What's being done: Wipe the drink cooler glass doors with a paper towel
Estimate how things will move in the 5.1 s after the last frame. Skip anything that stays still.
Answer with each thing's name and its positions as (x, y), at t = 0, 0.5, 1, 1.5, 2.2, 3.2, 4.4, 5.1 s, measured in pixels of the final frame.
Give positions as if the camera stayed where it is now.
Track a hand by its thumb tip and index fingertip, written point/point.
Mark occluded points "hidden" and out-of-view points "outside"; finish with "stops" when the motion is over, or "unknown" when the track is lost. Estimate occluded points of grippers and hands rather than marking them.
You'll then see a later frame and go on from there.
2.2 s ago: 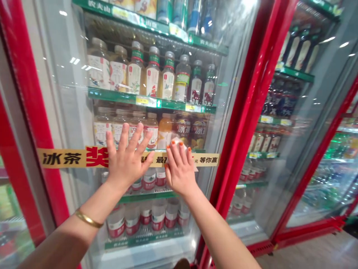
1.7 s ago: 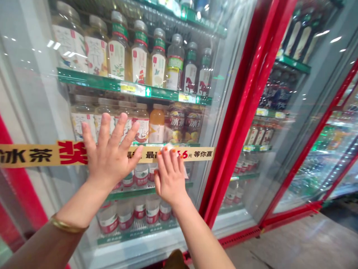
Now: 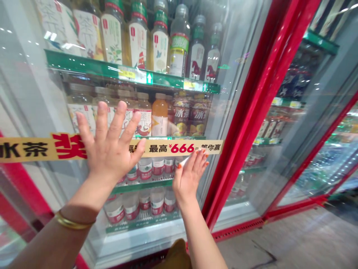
white paper towel: (189, 160) (206, 140) (201, 123) (193, 106) (210, 126) (176, 108) (68, 115) (155, 120)
left hand: (144, 141)/(139, 113) (144, 141)/(138, 114) (144, 140)/(138, 113) (138, 143)/(131, 118) (138, 144)/(132, 119) (107, 148)/(90, 122) (90, 156)/(23, 141) (99, 153)/(52, 130)
right hand: (179, 167)/(195, 154) (187, 153)/(203, 139) (185, 138)/(201, 119) (178, 128)/(187, 102) (193, 139)/(201, 120) (162, 129)/(164, 103) (76, 144)/(26, 124) (148, 144)/(137, 122)

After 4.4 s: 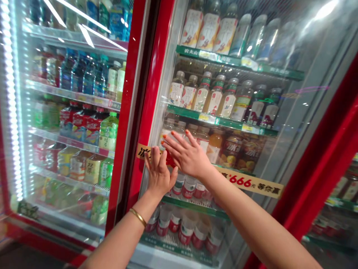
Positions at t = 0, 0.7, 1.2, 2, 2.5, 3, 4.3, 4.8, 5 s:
white paper towel: (176, 139) (224, 152) (249, 177) (215, 178) (187, 150) hidden hidden hidden hidden
red-framed glass cooler door with yellow banner: (210, 131) (210, 131) (210, 131) (210, 131) (210, 131) (210, 131) (232, 132) (253, 127) (302, 144)
left hand: (175, 166)/(164, 151) (178, 165)/(171, 147) (200, 164)/(208, 148) (184, 184)/(190, 173) (161, 204)/(165, 192) (152, 210)/(157, 199) (310, 217)/(287, 195) (336, 234)/(299, 211) outside/(341, 255)
right hand: (173, 156)/(161, 141) (211, 168)/(213, 151) (234, 187)/(246, 174) (201, 190)/(211, 175) (175, 165)/(177, 148) (173, 172)/(174, 154) unknown

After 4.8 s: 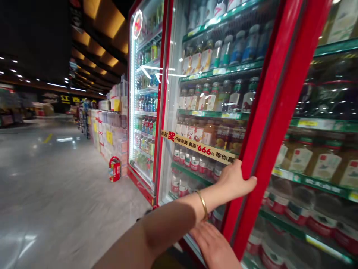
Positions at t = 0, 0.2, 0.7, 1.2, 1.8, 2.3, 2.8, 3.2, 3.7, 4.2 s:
white paper towel: hidden (201, 260) (197, 215) (150, 156) (137, 129) (146, 139) (151, 149) (144, 144) (146, 145) (142, 142)
red-framed glass cooler door with yellow banner: (199, 112) (197, 114) (159, 110) (103, 111) (104, 106) (106, 109) (111, 114) stops
left hand: (258, 180)/(244, 168) (254, 193)/(234, 177) (156, 216)/(148, 187) (40, 166)/(25, 149) (68, 146)/(58, 127) (91, 155)/(88, 138) (94, 163)/(91, 145) (91, 163)/(100, 149) (95, 163)/(100, 148) (99, 162)/(91, 146)
right hand: (197, 234)/(186, 221) outside (204, 213)/(202, 198) (155, 150)/(157, 146) (131, 136)/(135, 124) (143, 142)/(150, 133) (147, 152)/(153, 143) (141, 149)/(145, 139) (142, 150)/(146, 140) (136, 146)/(142, 136)

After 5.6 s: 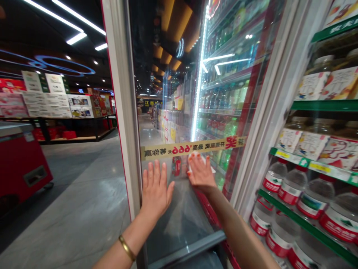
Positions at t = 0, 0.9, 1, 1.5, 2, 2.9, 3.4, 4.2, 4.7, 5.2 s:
white paper towel: (202, 163) (184, 182) (203, 176) (218, 173) (224, 168) (207, 155) (205, 138) (172, 145) (207, 151) (210, 160)
red-framed glass cooler door with yellow banner: (193, 112) (198, 110) (199, 110) (201, 112) (200, 109) (198, 111) (200, 111) (199, 109) (197, 109) (198, 106)
left hand: (171, 181)/(165, 165) (169, 167)/(170, 150) (168, 166)/(170, 150) (189, 155)/(199, 137) (189, 157)/(200, 142) (177, 162)/(178, 144) (173, 175)/(162, 162) (167, 175)/(163, 161) (180, 155)/(181, 139) (185, 153)/(189, 137)
right hand: (188, 168)/(187, 156) (172, 189)/(165, 179) (195, 180)/(198, 166) (207, 177)/(221, 167) (213, 173)/(228, 164) (194, 161)/(198, 147) (189, 146)/(191, 129) (172, 157)/(157, 150) (198, 157)/(197, 144) (204, 165)/(204, 152)

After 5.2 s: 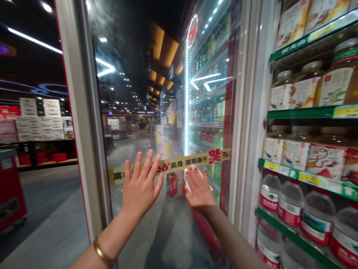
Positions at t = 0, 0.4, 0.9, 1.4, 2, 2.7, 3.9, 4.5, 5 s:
white paper towel: (193, 179) (185, 172) (179, 187) (182, 181) (195, 179) (196, 174) (225, 182) (206, 174) (188, 181)
red-framed glass cooler door with yellow banner: (171, 123) (171, 126) (169, 129) (165, 128) (163, 129) (166, 130) (172, 133) (170, 134) (167, 132)
left hand: (162, 174)/(160, 156) (161, 175)/(160, 156) (160, 173)/(158, 155) (160, 175)/(157, 157) (161, 177)/(158, 157) (161, 177)/(159, 159) (173, 195)/(172, 176) (168, 203)/(157, 185) (160, 214)/(150, 197)
right hand: (188, 185)/(185, 170) (178, 182)/(175, 166) (171, 198)/(164, 184) (174, 188)/(172, 173) (189, 183)/(191, 167) (192, 185)/(197, 169) (216, 190)/(227, 176) (199, 183)/(208, 166) (183, 196)/(186, 177)

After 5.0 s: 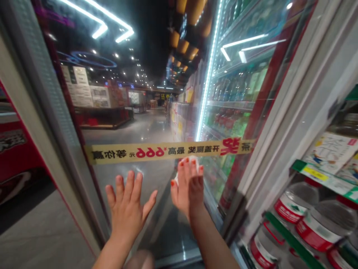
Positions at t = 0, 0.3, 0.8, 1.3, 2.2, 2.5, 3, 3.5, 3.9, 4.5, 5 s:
white paper towel: (187, 168) (216, 157) (194, 151) (179, 154) (206, 168) (190, 187) (224, 184) (234, 175) (202, 151) (163, 101) (155, 89)
red-framed glass cooler door with yellow banner: (171, 106) (175, 109) (172, 109) (171, 107) (169, 107) (169, 110) (174, 112) (176, 102) (177, 95) stops
left hand: (152, 193)/(138, 178) (142, 193)/(127, 180) (136, 204)/(121, 193) (128, 198)/(114, 184) (134, 191)/(124, 174) (143, 186)/(133, 170) (147, 188)/(139, 170) (155, 188)/(151, 172) (139, 166)/(127, 144) (132, 176)/(117, 158) (121, 185)/(108, 174)
right hand: (179, 181)/(184, 164) (200, 167)/(219, 151) (181, 161)/(196, 142) (162, 169)/(166, 149) (199, 173)/(210, 154) (181, 191)/(184, 175) (217, 185)/(233, 173) (230, 176)/(253, 166) (194, 159)/(197, 141) (147, 125)/(133, 97) (144, 119)/(124, 83)

